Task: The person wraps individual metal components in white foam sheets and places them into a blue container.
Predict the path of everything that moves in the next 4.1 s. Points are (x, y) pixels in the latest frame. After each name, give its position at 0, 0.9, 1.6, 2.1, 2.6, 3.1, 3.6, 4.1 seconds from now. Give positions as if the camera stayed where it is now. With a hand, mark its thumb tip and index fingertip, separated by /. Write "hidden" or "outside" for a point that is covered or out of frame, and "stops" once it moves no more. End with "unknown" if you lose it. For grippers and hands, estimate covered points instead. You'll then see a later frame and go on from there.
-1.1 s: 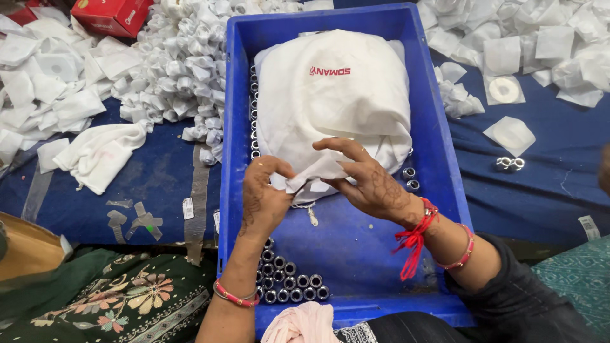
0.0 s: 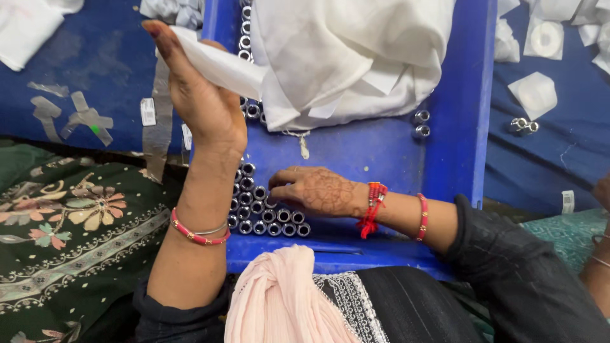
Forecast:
white foam sheet: (221, 65) (268, 55) (331, 100) (355, 126) (338, 129) (330, 126) (315, 120) (318, 122)
left hand: (160, 44)/(179, 13) (258, 53)/(269, 36) (341, 114)/(320, 58) (365, 154)/(327, 45) (326, 106)/(317, 89) (318, 108)/(324, 108) (307, 106)/(308, 95) (310, 115)/(313, 102)
right hand: (285, 208)/(270, 200) (346, 120)/(346, 90) (355, 103)/(380, 92) (358, 121)/(358, 106) (354, 131)/(354, 115) (340, 136)/(327, 114) (329, 157)/(319, 130) (349, 142)/(338, 123)

